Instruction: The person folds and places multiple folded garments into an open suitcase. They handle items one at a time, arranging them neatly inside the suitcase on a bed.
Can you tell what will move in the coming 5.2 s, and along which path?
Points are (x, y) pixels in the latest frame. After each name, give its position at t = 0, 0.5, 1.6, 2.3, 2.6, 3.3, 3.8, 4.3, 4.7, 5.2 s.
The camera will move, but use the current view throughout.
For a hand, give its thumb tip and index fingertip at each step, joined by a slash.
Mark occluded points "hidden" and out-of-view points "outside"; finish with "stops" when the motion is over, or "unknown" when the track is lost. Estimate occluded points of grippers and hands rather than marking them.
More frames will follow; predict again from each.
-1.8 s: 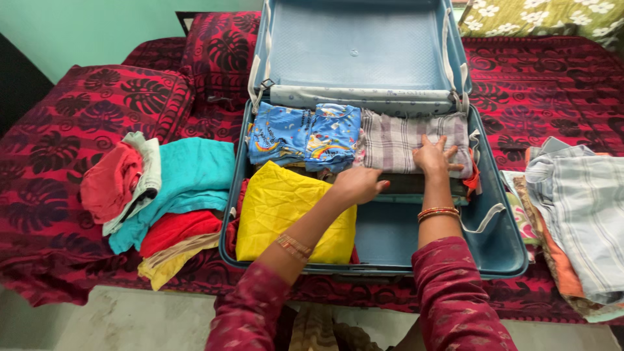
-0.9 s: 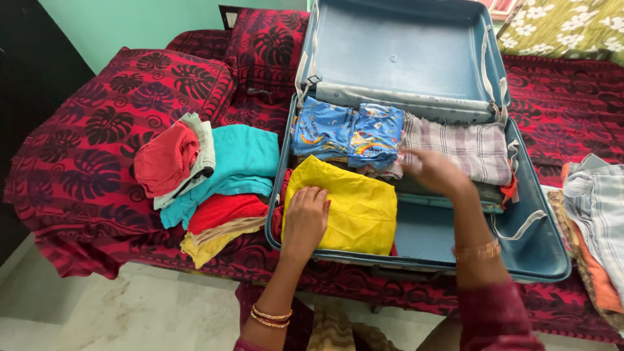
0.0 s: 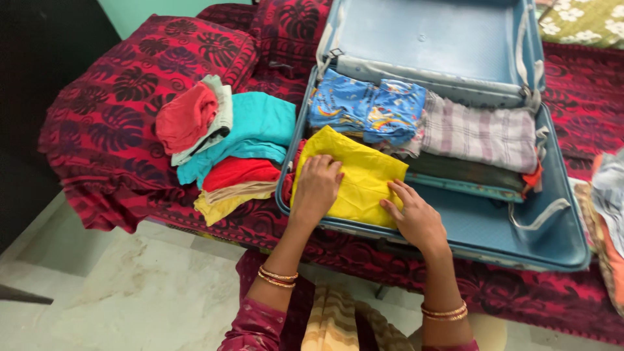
coral red folded garment: (185, 118) (185, 118) (185, 118) (185, 118) (185, 118) (185, 118) (194, 105) (189, 113) stops
left hand: (342, 175)/(338, 163) (343, 178)/(336, 161) (343, 176)/(337, 159) (343, 177)/(337, 160) (341, 173)/(336, 158) (252, 152)/(250, 141) (202, 112)/(191, 101) (216, 126)/(199, 112) (219, 129)/(196, 113) (224, 128)/(200, 116)
right hand: (383, 202)/(392, 184) (384, 204)/(396, 184) (384, 204)/(396, 185) (385, 203)/(396, 181) (386, 202)/(397, 181) (305, 177)/(307, 155) (238, 143)/(234, 126) (237, 129)/(219, 108) (250, 138)/(226, 123) (255, 137)/(229, 123)

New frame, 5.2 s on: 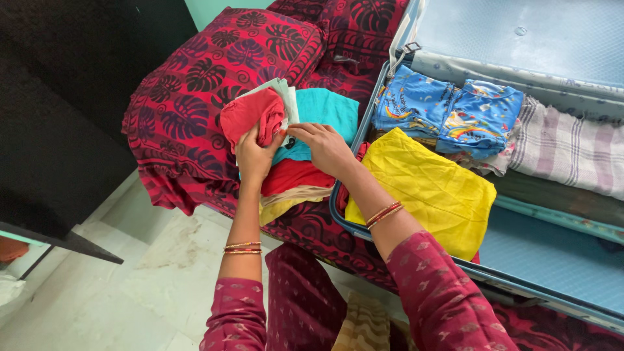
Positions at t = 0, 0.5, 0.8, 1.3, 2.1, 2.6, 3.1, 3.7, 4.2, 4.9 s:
coral red folded garment: (252, 115) (248, 116) (255, 113) (282, 121) (297, 132) (297, 134) (298, 144) (311, 142) (385, 185) (401, 185)
left hand: (283, 133)/(261, 119) (262, 126)/(258, 126) (271, 129)/(257, 122) (313, 147)/(295, 122) (271, 121)/(249, 106) (276, 125)/(263, 119) (275, 134)/(262, 127) (280, 152)/(265, 151) (362, 186)/(347, 163) (401, 200)/(392, 171)
right hand: (313, 145)/(288, 129) (306, 145)/(288, 128) (296, 138)/(292, 121) (326, 109)/(314, 100) (329, 118)/(323, 99) (313, 135)/(320, 102) (327, 174)/(327, 125) (350, 140)/(350, 113) (404, 134)/(396, 129) (414, 151)/(412, 151)

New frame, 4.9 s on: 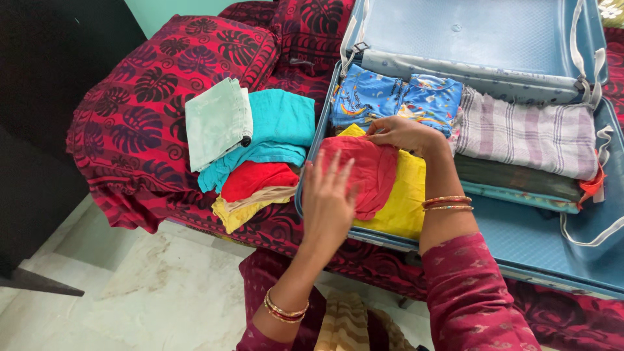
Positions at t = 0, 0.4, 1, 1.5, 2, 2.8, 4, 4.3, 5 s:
coral red folded garment: (359, 175) (353, 172) (352, 177) (348, 176) (345, 178) (327, 190) stops
pale mint green folded garment: (218, 123) (218, 123) (218, 123) (218, 123) (218, 123) (218, 123) (226, 117) (248, 126) (282, 133)
left hand: (357, 185)/(347, 159) (377, 198)/(354, 164) (377, 203)/(349, 169) (371, 215)/(364, 178) (376, 217)/(367, 180) (285, 153)/(283, 143) (257, 136)/(248, 122) (278, 148)/(273, 132) (311, 164)/(313, 140)
right hand: (367, 141)/(365, 142) (360, 134)/(357, 126) (351, 171)/(327, 157) (348, 172)/(328, 157) (343, 160)/(329, 151) (329, 126)/(323, 122) (295, 159)/(286, 127) (298, 165)/(283, 119) (317, 153)/(295, 129)

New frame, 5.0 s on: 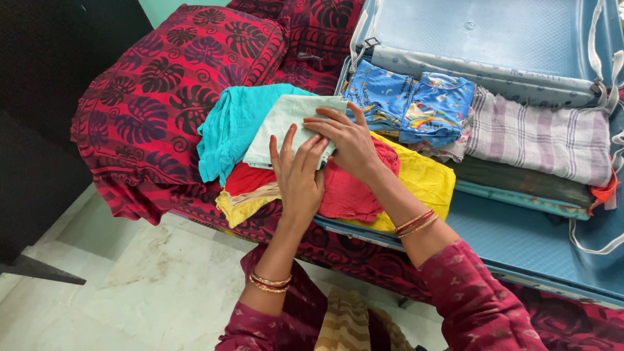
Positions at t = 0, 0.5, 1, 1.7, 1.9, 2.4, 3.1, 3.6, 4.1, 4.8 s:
pale mint green folded garment: (294, 130) (307, 122) (341, 102) (396, 144) (408, 154) (412, 191) (406, 195) (410, 198) (401, 195) (401, 195)
left hand: (321, 162)/(324, 137) (343, 158)/(291, 138) (357, 167)/(322, 136) (396, 197)/(387, 162) (383, 185)/(383, 159) (376, 166)/(377, 150) (382, 176)/(374, 142) (404, 221)/(407, 165) (394, 231)/(406, 168) (383, 236)/(405, 172)
right hand: (327, 150)/(306, 125) (337, 129)/(331, 115) (362, 108)/(363, 98) (426, 142)/(419, 135) (442, 154)/(433, 149) (439, 184)/(444, 168) (433, 191)/(464, 158) (426, 195)/(459, 164) (397, 223)/(404, 177) (395, 231)/(398, 185)

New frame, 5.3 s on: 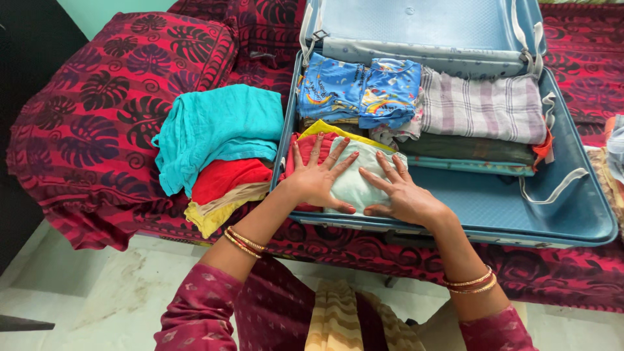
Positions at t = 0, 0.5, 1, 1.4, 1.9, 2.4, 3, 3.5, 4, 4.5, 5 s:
left hand: (350, 215)/(355, 153) (349, 215)/(355, 152) (341, 219)/(356, 156) (346, 218)/(357, 158) (345, 207)/(346, 157) (348, 195)/(338, 157) (321, 174)/(317, 168) (254, 134)/(249, 122) (230, 130)/(231, 120) (230, 142)/(227, 135) (251, 91)/(237, 69)
right hand: (365, 215)/(361, 171) (373, 215)/(361, 164) (374, 216)/(360, 165) (375, 217)/(362, 167) (363, 201)/(359, 159) (280, 140)/(278, 121) (274, 134)/(269, 121) (271, 136)/(265, 118) (270, 132)/(266, 124) (269, 145)/(266, 135) (270, 147)/(265, 139)

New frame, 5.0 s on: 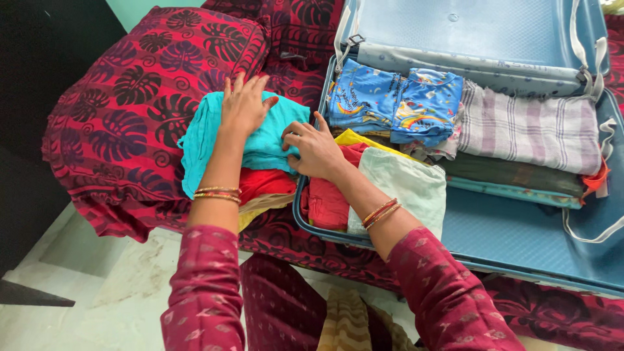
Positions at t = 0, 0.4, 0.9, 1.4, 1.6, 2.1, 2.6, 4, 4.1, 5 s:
turquoise folded garment: (246, 137) (247, 135) (243, 134) (237, 128) (232, 125) (243, 99) (280, 98) (367, 95) stops
left hand: (278, 99)/(265, 75) (272, 113)/(252, 94) (266, 125)/(247, 99) (234, 108)/(228, 97) (229, 103)/(221, 89) (241, 68)/(226, 53) (280, 52)/(271, 42) (338, 72)/(331, 67) (338, 74)/(329, 69) (358, 92)/(334, 77)
right hand: (293, 159)/(289, 151) (282, 153)/(289, 148) (281, 154)/(288, 148) (298, 124)/(298, 114) (291, 121)/(288, 131) (287, 124)/(279, 120) (312, 109)/(286, 113) (379, 97)/(369, 92) (378, 99)/(368, 94) (384, 95)/(416, 75)

